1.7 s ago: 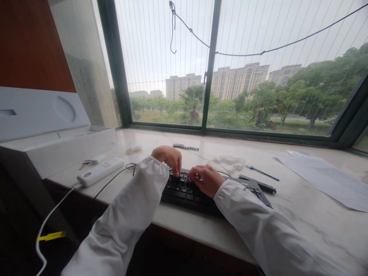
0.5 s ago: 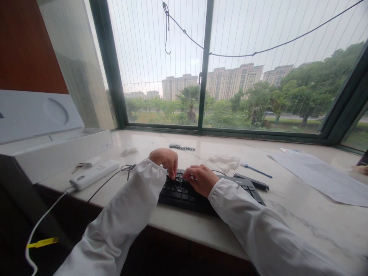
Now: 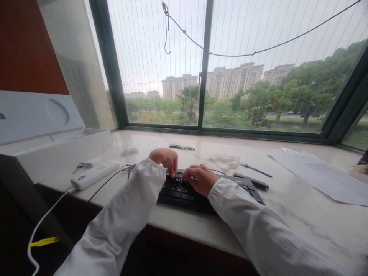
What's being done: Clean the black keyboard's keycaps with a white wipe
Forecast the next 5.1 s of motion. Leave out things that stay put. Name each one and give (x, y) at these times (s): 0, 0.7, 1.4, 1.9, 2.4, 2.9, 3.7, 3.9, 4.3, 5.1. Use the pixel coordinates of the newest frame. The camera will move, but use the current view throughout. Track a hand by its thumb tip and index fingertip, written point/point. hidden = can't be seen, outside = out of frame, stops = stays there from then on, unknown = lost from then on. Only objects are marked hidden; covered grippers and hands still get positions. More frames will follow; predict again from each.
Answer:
white wipe: (225, 163) (225, 163) (225, 163) (225, 163) (225, 163) (225, 163) (230, 154) (228, 154) (225, 154) (217, 149)
left hand: (173, 180)/(174, 175) (173, 180)/(175, 173) (172, 179)/(172, 170) (171, 178)/(171, 171) (173, 165)/(168, 161) (167, 149)/(168, 149) (177, 143)/(179, 144) (178, 145)/(179, 145) (181, 145)/(180, 144) (211, 147)/(212, 147)
right hand: (188, 178)/(183, 179) (188, 178)/(183, 179) (188, 179)/(183, 180) (188, 179)/(183, 180) (207, 157)/(204, 157) (220, 169)/(219, 169) (224, 165)/(221, 166) (223, 165)/(220, 166) (221, 165)/(220, 165) (216, 147)/(211, 147)

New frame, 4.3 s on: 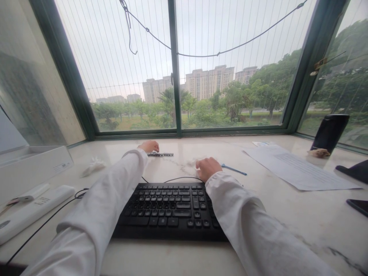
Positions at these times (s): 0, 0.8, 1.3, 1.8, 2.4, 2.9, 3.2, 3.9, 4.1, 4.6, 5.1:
white wipe: (193, 164) (177, 164) (160, 193) (170, 191) (174, 187) (178, 185) (182, 183) (199, 162) (197, 172) hidden hidden
black keycap: hidden (183, 155) (181, 158) (181, 160) (181, 162) (183, 164) (183, 166) (184, 163) (183, 161) (182, 158) (181, 157)
left hand: (158, 152)/(158, 151) (183, 154)/(185, 153) (179, 158)/(182, 157) (182, 161)/(184, 162) (184, 165)/(182, 162) (186, 169)/(181, 163) (186, 169)/(180, 163) (185, 167)/(182, 161) (184, 167)/(183, 161) (182, 163)/(184, 158) (181, 162)/(182, 155)
right hand: (198, 170)/(198, 169) (190, 153)/(185, 152) (182, 160)/(180, 156) (182, 166)/(181, 161) (183, 160)/(182, 159) (182, 161)/(182, 159) (182, 161)/(184, 157) (201, 148)/(206, 146) (199, 149)/(202, 146) (185, 158)/(186, 154) (183, 160)/(183, 154)

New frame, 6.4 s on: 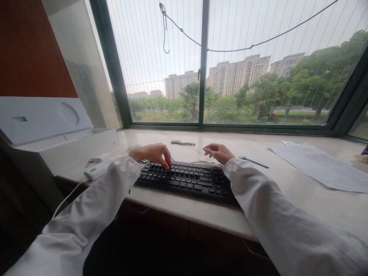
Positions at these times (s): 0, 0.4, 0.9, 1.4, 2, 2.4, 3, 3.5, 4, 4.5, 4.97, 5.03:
right hand: (203, 149)/(204, 151) (203, 151)/(203, 152) (202, 152)/(202, 153) (201, 153)/(202, 155) (200, 156)/(201, 156) (199, 157)/(200, 157) stops

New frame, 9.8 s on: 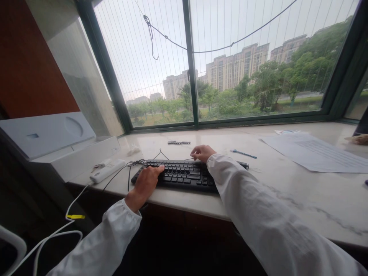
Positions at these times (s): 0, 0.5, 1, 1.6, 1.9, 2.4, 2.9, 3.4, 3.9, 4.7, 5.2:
left hand: (156, 172)/(163, 168) (157, 171)/(162, 168) (159, 169)/(164, 168) (162, 168)/(165, 168) stops
right hand: (191, 156)/(191, 157) (191, 156)/(192, 157) (192, 156)/(192, 157) (193, 157)/(192, 158) (188, 158)/(188, 160) (173, 165)/(171, 165) (170, 169)/(166, 169) (169, 170)/(165, 170) (169, 170)/(167, 173) (167, 170)/(169, 173) (172, 164)/(175, 168)

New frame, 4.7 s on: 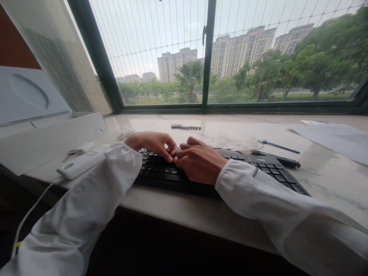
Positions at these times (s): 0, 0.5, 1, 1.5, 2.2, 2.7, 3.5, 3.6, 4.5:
left hand: (171, 162)/(171, 158) (172, 163)/(173, 159) (173, 162)/(175, 160) (173, 159)/(176, 162) (171, 157)/(174, 162) (173, 161)/(175, 161) (175, 161)/(175, 162) (175, 160)/(175, 161) (174, 114)/(173, 116)
right hand: (181, 165)/(183, 170) (187, 157)/(191, 162) (186, 158)/(188, 163) (185, 158)/(187, 162) (185, 158)/(188, 162) (185, 158)/(188, 162) (189, 155)/(192, 160) (190, 154)/(192, 158) (237, 134)/(238, 135)

